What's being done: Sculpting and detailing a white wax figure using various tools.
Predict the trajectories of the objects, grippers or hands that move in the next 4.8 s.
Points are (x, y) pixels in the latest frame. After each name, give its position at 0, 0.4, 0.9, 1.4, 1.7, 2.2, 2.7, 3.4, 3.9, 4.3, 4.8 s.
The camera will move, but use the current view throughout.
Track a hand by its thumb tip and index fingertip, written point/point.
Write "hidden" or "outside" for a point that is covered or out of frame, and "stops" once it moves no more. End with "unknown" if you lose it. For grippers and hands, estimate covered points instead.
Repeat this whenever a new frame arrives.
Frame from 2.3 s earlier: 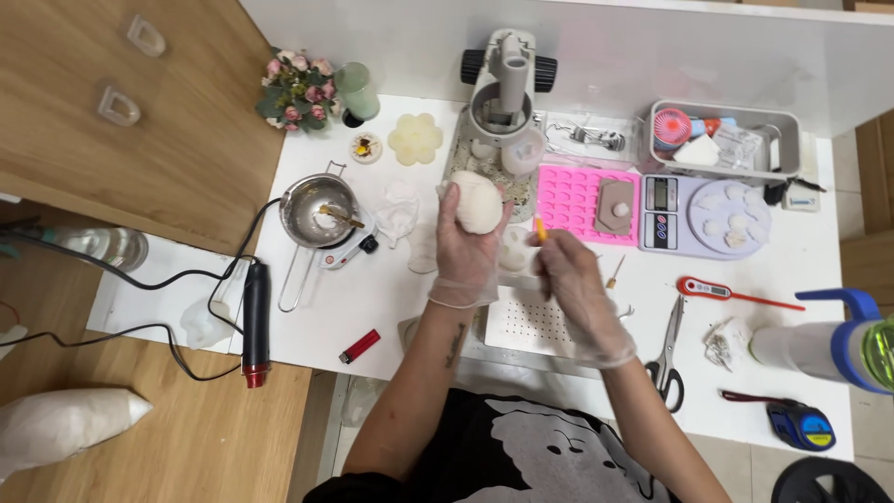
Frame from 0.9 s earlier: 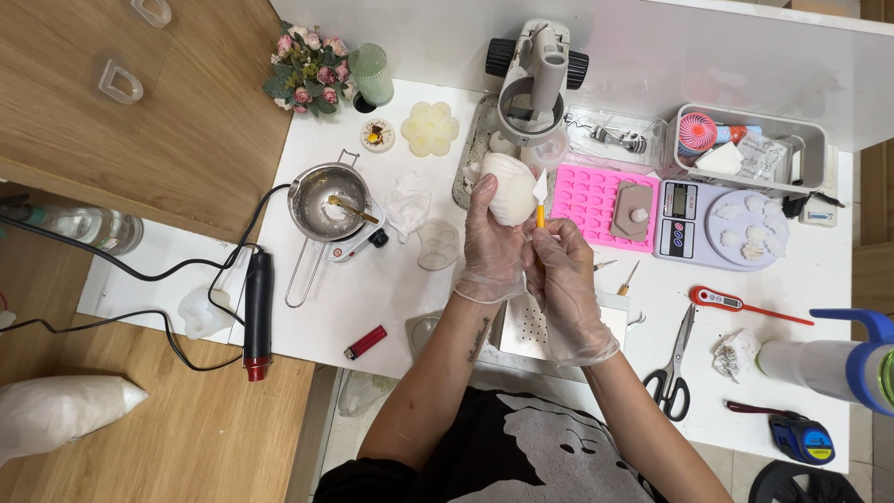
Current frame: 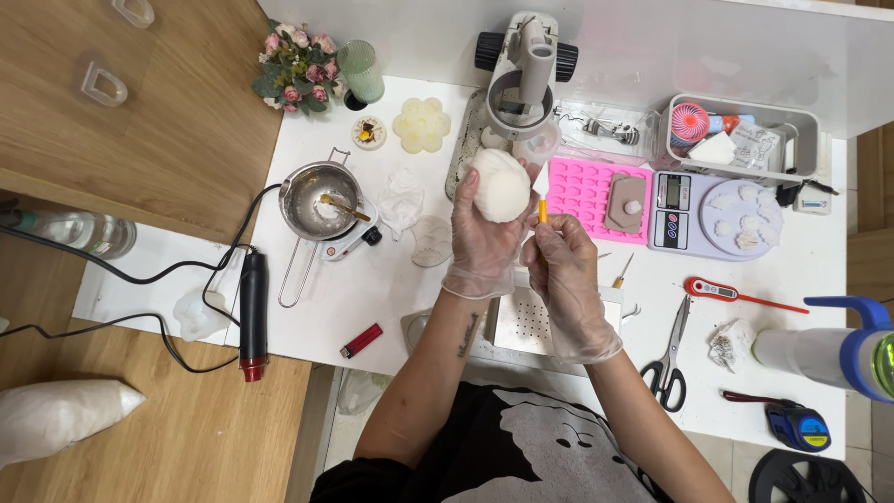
white wax figure: (500, 186) (530, 196) (501, 208) (503, 218) (506, 219) (536, 210) (538, 212) (543, 209) (548, 208) (514, 213) (426, 210)
yellow-handled craft knife: (543, 210) (593, 211) (649, 242) (639, 294) (657, 278) (575, 223) (583, 223) (589, 218) (595, 212) (558, 210) (450, 204)
left hand: (469, 172)/(500, 156) (521, 194)/(529, 161) (479, 184)/(507, 183) (476, 188)/(512, 195) (481, 191)/(513, 191) (517, 187)/(531, 183) (538, 197)/(534, 179) (541, 181)/(546, 168) (536, 176)/(544, 167) (496, 182)/(507, 173) (403, 175)/(420, 172)
right hand: (544, 226)/(539, 229) (536, 237)/(572, 186) (648, 254)/(643, 244) (641, 310)/(657, 293) (648, 293)/(661, 279) (576, 233)/(572, 214) (592, 236)/(582, 221) (596, 232)/(587, 213) (602, 231)/(588, 212) (566, 225)/(551, 208) (465, 209)/(446, 197)

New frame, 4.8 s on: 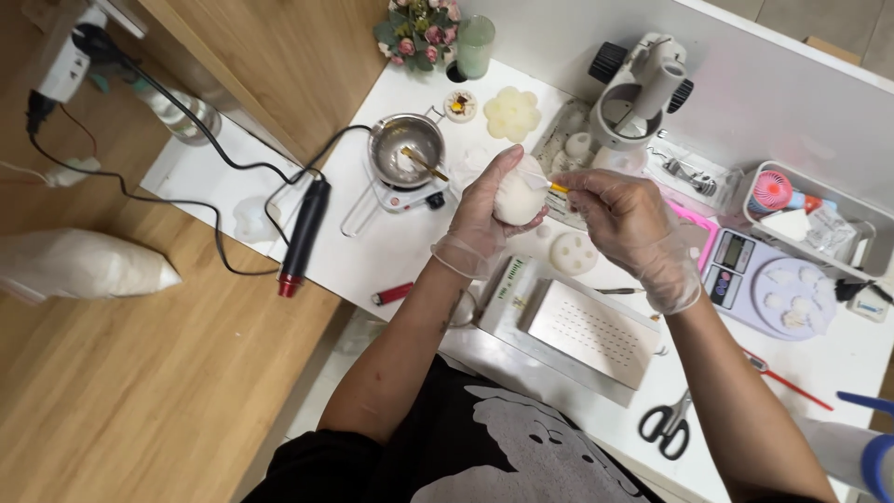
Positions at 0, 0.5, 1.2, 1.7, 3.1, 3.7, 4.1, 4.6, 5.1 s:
white wax figure: (518, 191) (430, 124) (417, 121) (414, 121) (406, 125) (407, 124) (410, 127) (412, 131) (413, 122)
yellow-handled craft knife: (559, 187) (442, 103) (420, 107) (414, 106) (435, 95) (432, 92) (436, 105) stops
left hand: (512, 151)/(523, 155) (420, 79)/(436, 87) (409, 81)/(427, 85) (406, 80)/(425, 88) (400, 85)/(418, 92) (404, 86)/(420, 93) (407, 88)/(427, 101) (409, 94)/(425, 101) (407, 86)/(423, 91)
right hand: (572, 196)/(557, 180) (452, 109)/(438, 96) (428, 114)/(420, 102) (423, 109)/(411, 99) (443, 100)/(432, 94) (441, 97)/(428, 88) (445, 109)/(433, 99) (452, 119)/(438, 110) (449, 119)/(431, 108)

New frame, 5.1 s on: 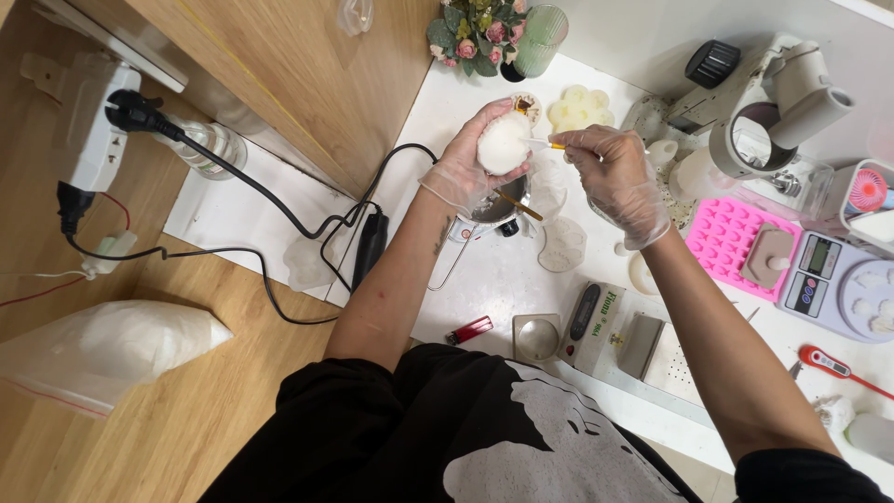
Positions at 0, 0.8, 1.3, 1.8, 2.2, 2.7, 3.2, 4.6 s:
white wax figure: (504, 144) (507, 139) (512, 142) (510, 149) (514, 130) (532, 122) (522, 136) (475, 145)
yellow-handled craft knife: (556, 145) (566, 144) (557, 132) (552, 138) (552, 165) (579, 153) (571, 161) (507, 180)
left hand: (503, 103)/(513, 105) (492, 98)/(515, 103) (503, 103)/(519, 107) (502, 111)/(516, 116) (494, 104)/(510, 100) (493, 94)/(510, 81) (473, 97)/(524, 89) (427, 115)/(467, 113)
right hand: (574, 154)/(552, 141) (527, 155)/(548, 139) (507, 154)/(556, 107) (509, 152)/(540, 113) (533, 164)/(545, 125) (554, 142)/(547, 122) (562, 145)/(531, 138) (496, 167)/(488, 192)

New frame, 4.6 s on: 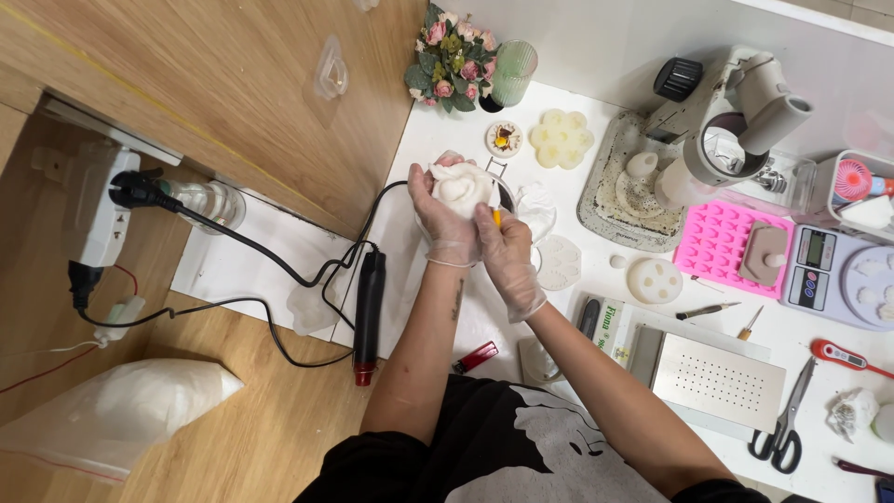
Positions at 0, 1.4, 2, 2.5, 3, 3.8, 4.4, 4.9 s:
white wax figure: (461, 189) (465, 187) (464, 181) (459, 179) (461, 181) (463, 175) (473, 172) (475, 173)
yellow-handled craft knife: (496, 217) (493, 224) (509, 232) (514, 201) (502, 192) (497, 198) (503, 195) (500, 202)
left hand: (413, 168)/(449, 162) (417, 167)/(459, 158) (390, 161)/(452, 153) (399, 167)/(461, 142) (431, 159)/(480, 149) (434, 154)/(481, 148) (447, 147)/(491, 142) (448, 153)/(491, 145)
right hand: (483, 206)/(479, 230) (473, 215)/(491, 171) (465, 229)/(488, 174) (534, 181)/(518, 192) (506, 200)/(503, 200) (500, 204)/(500, 210) (506, 200)/(508, 207) (501, 208)/(507, 212)

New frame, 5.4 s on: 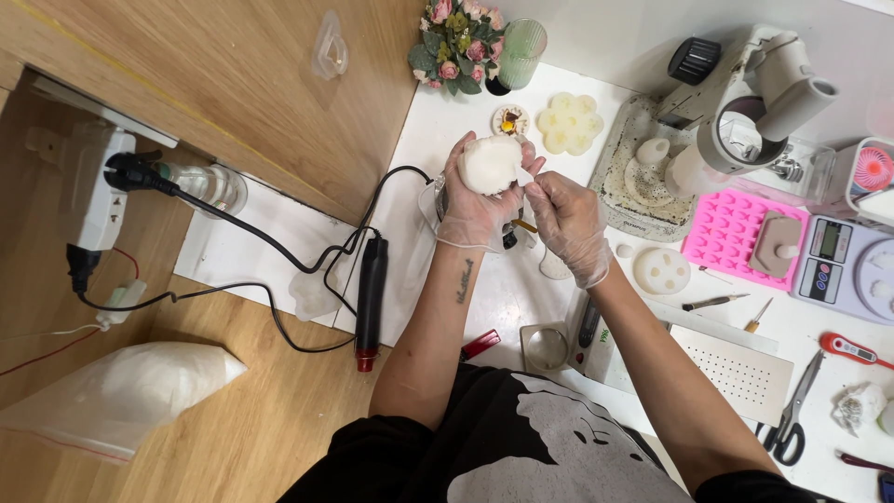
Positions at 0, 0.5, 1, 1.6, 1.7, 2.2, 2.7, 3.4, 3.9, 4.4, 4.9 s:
white wax figure: (490, 163) (497, 157) (503, 155) (498, 149) (498, 148) (501, 150) (507, 148) (506, 166) (503, 176) (501, 179) (497, 164)
yellow-handled craft knife: (525, 179) (517, 189) (519, 186) (513, 174) (515, 173) (517, 173) (541, 169) (521, 173) (514, 184) stops
left hand: (465, 135)/(511, 132) (449, 122)/(511, 126) (473, 127)/(513, 126) (463, 127)/(505, 120) (465, 127)/(507, 119) (469, 129)/(502, 121) (470, 117)/(521, 117) (494, 126)/(511, 128) (497, 134)/(512, 146) (498, 138)/(512, 149) (475, 123)/(513, 142)
right hand: (528, 185)/(534, 195) (517, 196)/(522, 206) (521, 190)/(522, 200) (512, 185)/(514, 201) (513, 184)/(512, 202) (515, 183)/(513, 195) (552, 171)/(545, 182) (531, 182)/(533, 173) (536, 192)/(533, 183) (537, 201)/(532, 190) (534, 199)/(539, 194)

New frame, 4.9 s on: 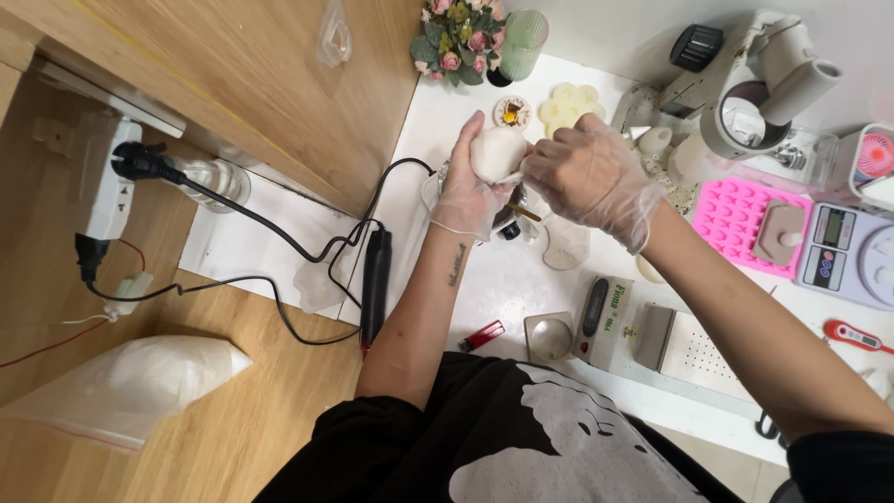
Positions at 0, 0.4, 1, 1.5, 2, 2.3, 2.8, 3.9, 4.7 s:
white wax figure: (499, 154) (493, 151) (528, 150) (672, 187) (797, 296) (813, 336) (798, 323) (586, 174) (657, 177)
yellow-handled craft knife: (517, 176) (566, 167) (544, 211) (623, 258) (707, 356) (741, 398) (737, 389) (679, 238) (711, 213)
left hand: (476, 114)/(514, 132) (474, 118)/(490, 119) (453, 113)/(503, 110) (506, 161)/(511, 131) (530, 290)/(520, 263) (529, 270)/(519, 249) (523, 260)/(521, 259) (562, 126)/(626, 132) (666, 215)/(661, 122)
right hand: (536, 187)/(541, 182) (549, 172)/(549, 166) (560, 145)/(521, 160) (719, 198)/(632, 182) (868, 328)/(756, 280) outside/(764, 315) (885, 344)/(757, 306) (605, 240)/(672, 162) (634, 225)/(681, 134)

